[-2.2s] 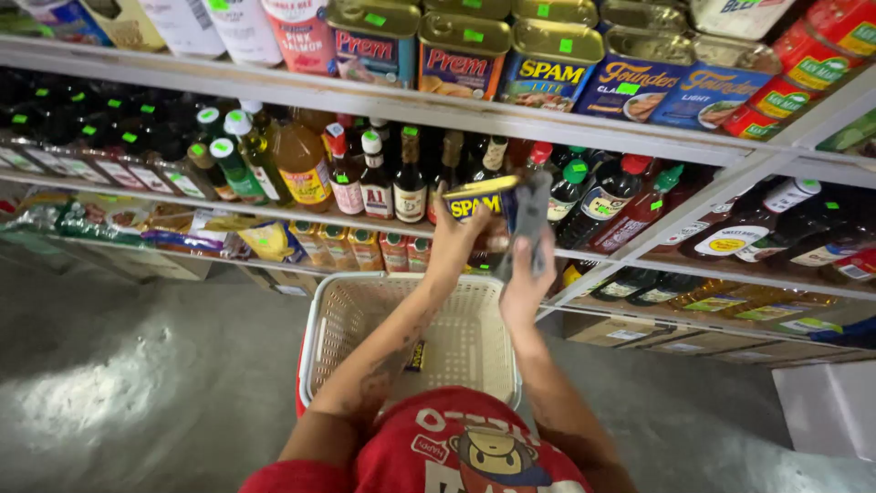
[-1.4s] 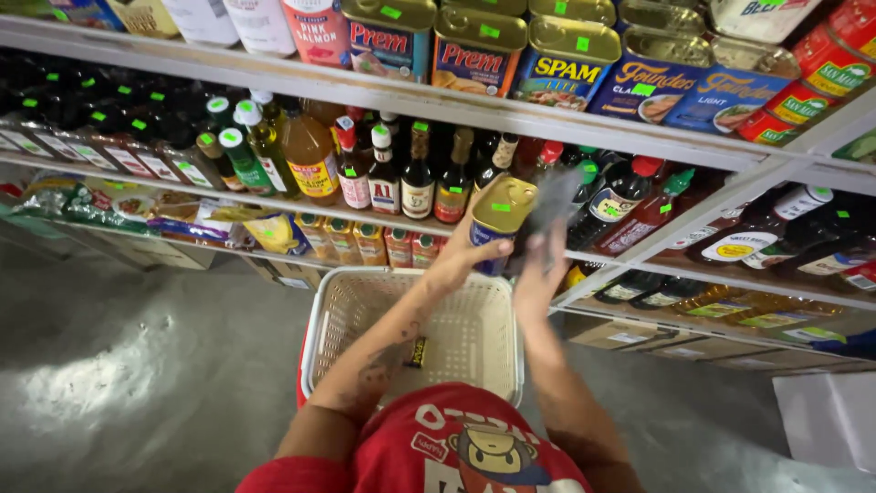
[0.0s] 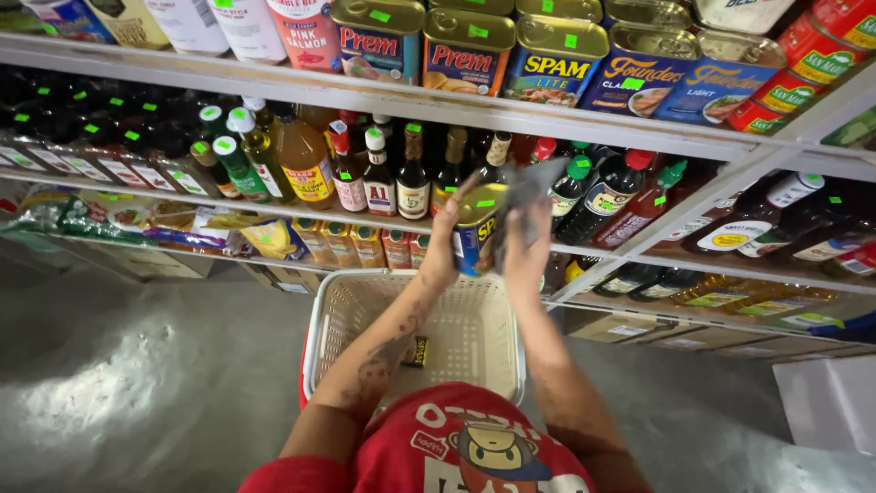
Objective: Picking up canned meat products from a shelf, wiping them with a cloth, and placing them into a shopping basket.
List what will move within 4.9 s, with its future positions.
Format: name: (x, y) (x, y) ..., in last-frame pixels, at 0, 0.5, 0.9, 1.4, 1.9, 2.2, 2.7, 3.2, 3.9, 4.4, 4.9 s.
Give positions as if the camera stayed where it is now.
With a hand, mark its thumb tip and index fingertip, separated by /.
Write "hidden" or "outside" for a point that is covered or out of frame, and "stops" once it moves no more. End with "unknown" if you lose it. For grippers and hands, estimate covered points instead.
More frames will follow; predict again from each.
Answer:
blue SPAM can with gold lid: (479, 226) (494, 217) (486, 190) (492, 211) (511, 188) (640, 4) outside outside outside outside hidden
gray cloth: (528, 199) (553, 209) (527, 220) (554, 193) (588, 250) (721, 123) outside outside outside (547, 141) (461, 281)
left hand: (451, 203)/(480, 176) (516, 243)/(490, 201) (469, 173)/(488, 191) (511, 235)/(477, 201) (520, 227)/(495, 169) (615, 66)/outside outside outside outside outside (453, 267)/(451, 269)
right hand: (514, 208)/(535, 188) (558, 196)/(580, 181) (495, 233)/(529, 223) (548, 206)/(552, 200) (534, 228)/(554, 142) (653, 72)/outside outside outside outside outside (461, 291)/(459, 279)

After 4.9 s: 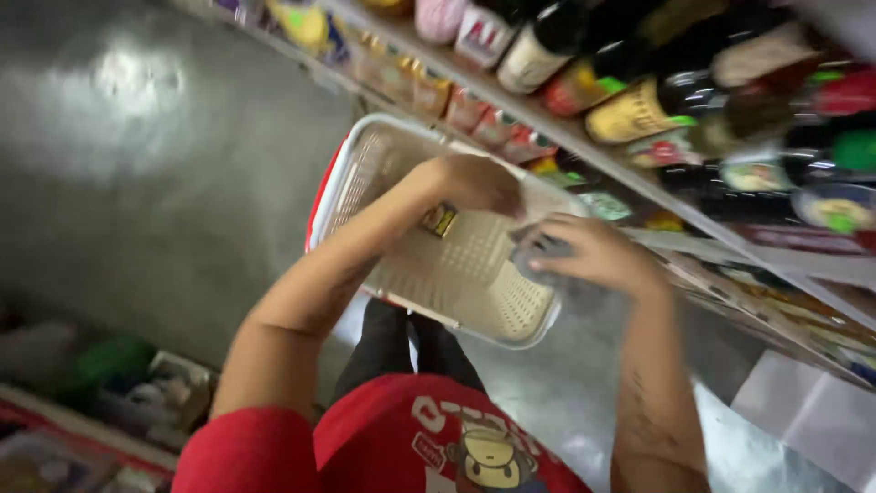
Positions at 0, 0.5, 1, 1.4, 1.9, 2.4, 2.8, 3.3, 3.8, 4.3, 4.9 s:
gray cloth: (537, 255) (472, 255) (468, 250) (503, 223) (643, 214) (730, 224) outside (801, 305) (852, 231) (766, 243) (761, 252)
blue SPAM can with gold lid: (439, 219) (452, 220) (468, 226) (466, 238) (543, 203) (604, 173) (695, 173) (709, 204) (761, 238) (721, 196) (725, 155)
left hand: (527, 212)/(521, 206) (461, 226)/(452, 231) (454, 225)/(450, 225) (469, 265)/(460, 229) (553, 213)/(565, 179) (650, 186)/(634, 161) (711, 236)/(694, 146) (701, 215)/(687, 129) (777, 359)/(839, 175) (767, 146)/(759, 186) (705, 137)/(757, 133)
right hand: (532, 271)/(535, 247) (489, 249)/(493, 250) (473, 228)/(481, 227) (477, 256)/(467, 248) (591, 207)/(624, 171) (564, 256)/(705, 213) (766, 264)/outside outside/(840, 229) (862, 251)/outside (793, 259)/(843, 220) (783, 276)/(858, 245)

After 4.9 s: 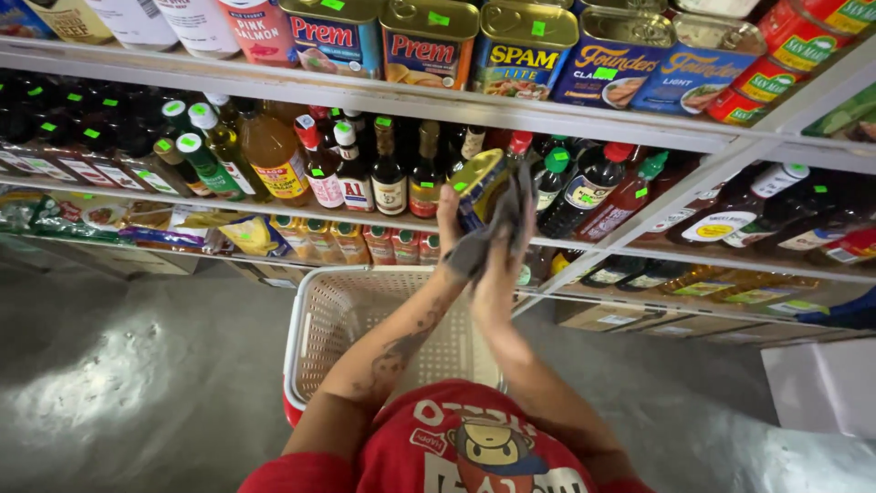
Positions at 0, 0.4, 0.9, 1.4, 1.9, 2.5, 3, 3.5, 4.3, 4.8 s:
gray cloth: (498, 223) (516, 232) (515, 227) (502, 196) (506, 200) (536, 223) (526, 193) (541, 180) (515, 210) (533, 224)
blue SPAM can with gold lid: (480, 190) (487, 209) (475, 203) (468, 237) (470, 208) (482, 202) (492, 212) (497, 207) (491, 192) (496, 188)
left hand: (436, 185)/(476, 174) (437, 173)/(460, 166) (492, 202)/(494, 217) (490, 257)/(487, 214) (467, 200)/(473, 198) (501, 225)/(476, 179) (508, 240)/(486, 187) (504, 230)/(481, 185) (472, 172)/(456, 182) (458, 177)/(494, 185)
right hand: (508, 228)/(540, 200) (539, 212)/(515, 208) (495, 271)/(504, 229) (473, 232)/(480, 201) (505, 212)/(514, 174) (563, 197)/(546, 198) (524, 197)/(539, 179) (546, 192)/(550, 176) (496, 226)/(495, 221) (498, 251)/(508, 224)

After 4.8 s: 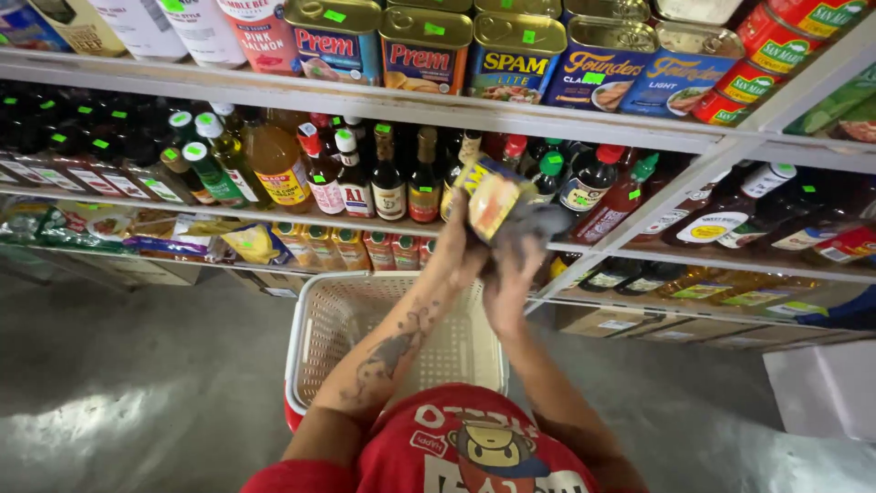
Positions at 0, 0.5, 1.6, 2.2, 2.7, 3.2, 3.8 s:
gray cloth: (527, 230) (524, 224) (532, 186) (541, 235) (659, 3) hidden hidden
blue SPAM can with gold lid: (490, 196) (488, 223) (485, 216) (489, 205) outside outside outside
left hand: (454, 185)/(489, 194) (488, 220)/(474, 202) (502, 208)/(465, 192) (481, 188)/(459, 173) outside outside outside
right hand: (493, 257)/(502, 230) (544, 204)/(532, 182) (516, 211)/(519, 202) (550, 211)/(545, 212) outside outside outside

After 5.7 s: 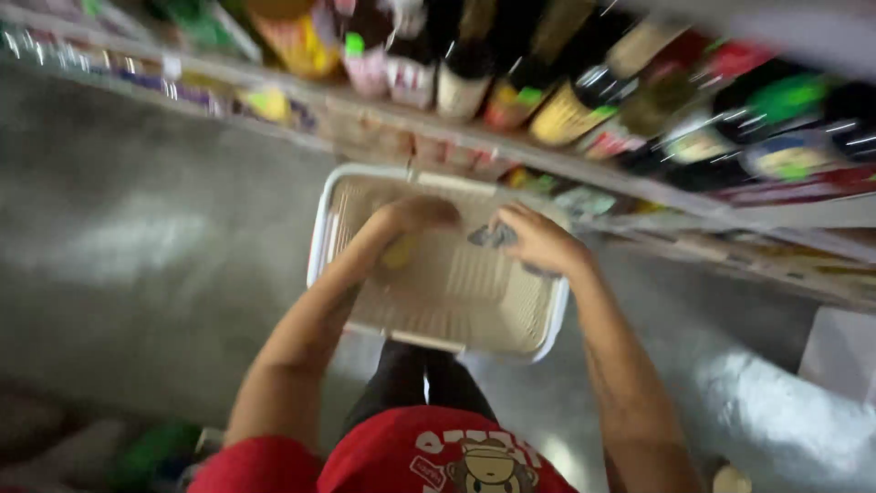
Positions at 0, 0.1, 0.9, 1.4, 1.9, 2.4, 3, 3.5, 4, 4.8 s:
gray cloth: (495, 237) (490, 257) (443, 272) (533, 218) (651, 227) (685, 198) (697, 234) (712, 196) (726, 191) (663, 196)
blue SPAM can with gold lid: (398, 253) (398, 253) (427, 266) (474, 221) (533, 194) (660, 207) (713, 237) (621, 253) (685, 297) (566, 261)
left hand: (444, 200)/(457, 211) (413, 230)/(415, 233) (436, 283)/(423, 254) (478, 261)/(463, 199) (541, 208)/(512, 143) (622, 180)/(601, 162) (702, 212)/(588, 126) (573, 150)/(595, 165) (612, 298)/(605, 109) (545, 153)/(581, 158)
right hand: (499, 255)/(492, 219) (483, 256)/(480, 235) (442, 245)/(443, 240) (522, 199)/(525, 202) (632, 253)/(658, 237) (609, 228)/(628, 205) (662, 235)/(720, 192) (683, 231)/(702, 151) (676, 233)/(689, 192) (591, 247)/(608, 173)

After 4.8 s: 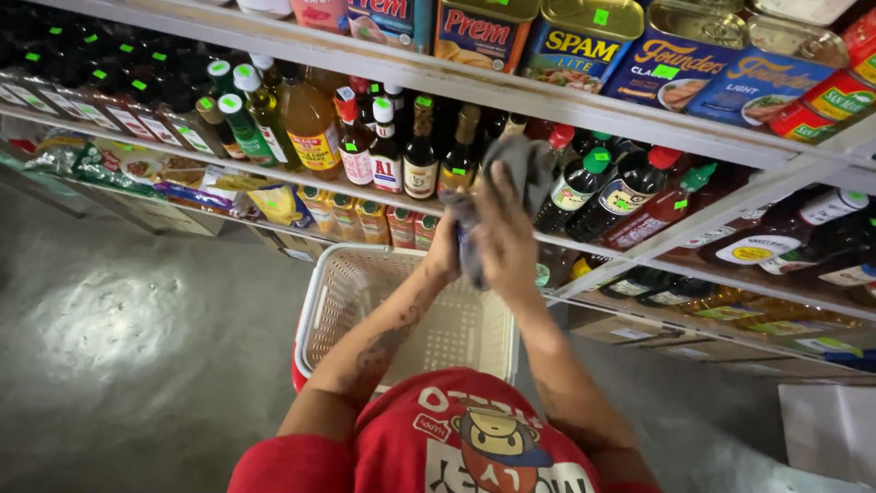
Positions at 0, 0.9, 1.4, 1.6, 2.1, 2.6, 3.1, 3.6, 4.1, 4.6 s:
gray cloth: (504, 192) (553, 220) (543, 224) (502, 262) (555, 206) (517, 188) (547, 193) (545, 215) (540, 203) (545, 216)
blue SPAM can with gold lid: (463, 233) (491, 210) (474, 187) (503, 208) (493, 195) (486, 231) (492, 186) (511, 199) (498, 193) (512, 198)
left hand: (459, 194)/(486, 201) (494, 203)/(483, 189) (442, 161)/(457, 169) (481, 193)/(477, 169) (519, 205)/(501, 196) (516, 259)/(503, 209) (500, 204)/(495, 198) (529, 225)/(506, 186) (522, 224)/(488, 180) (526, 230)/(497, 182)
right hand: (475, 224)/(476, 184) (563, 191)/(571, 175) (529, 240)/(536, 220) (560, 209)/(517, 202) (502, 232)/(515, 204) (498, 214)/(491, 195) (501, 216)/(519, 180) (569, 192)/(562, 190) (571, 188)/(554, 179) (566, 203)/(544, 190)

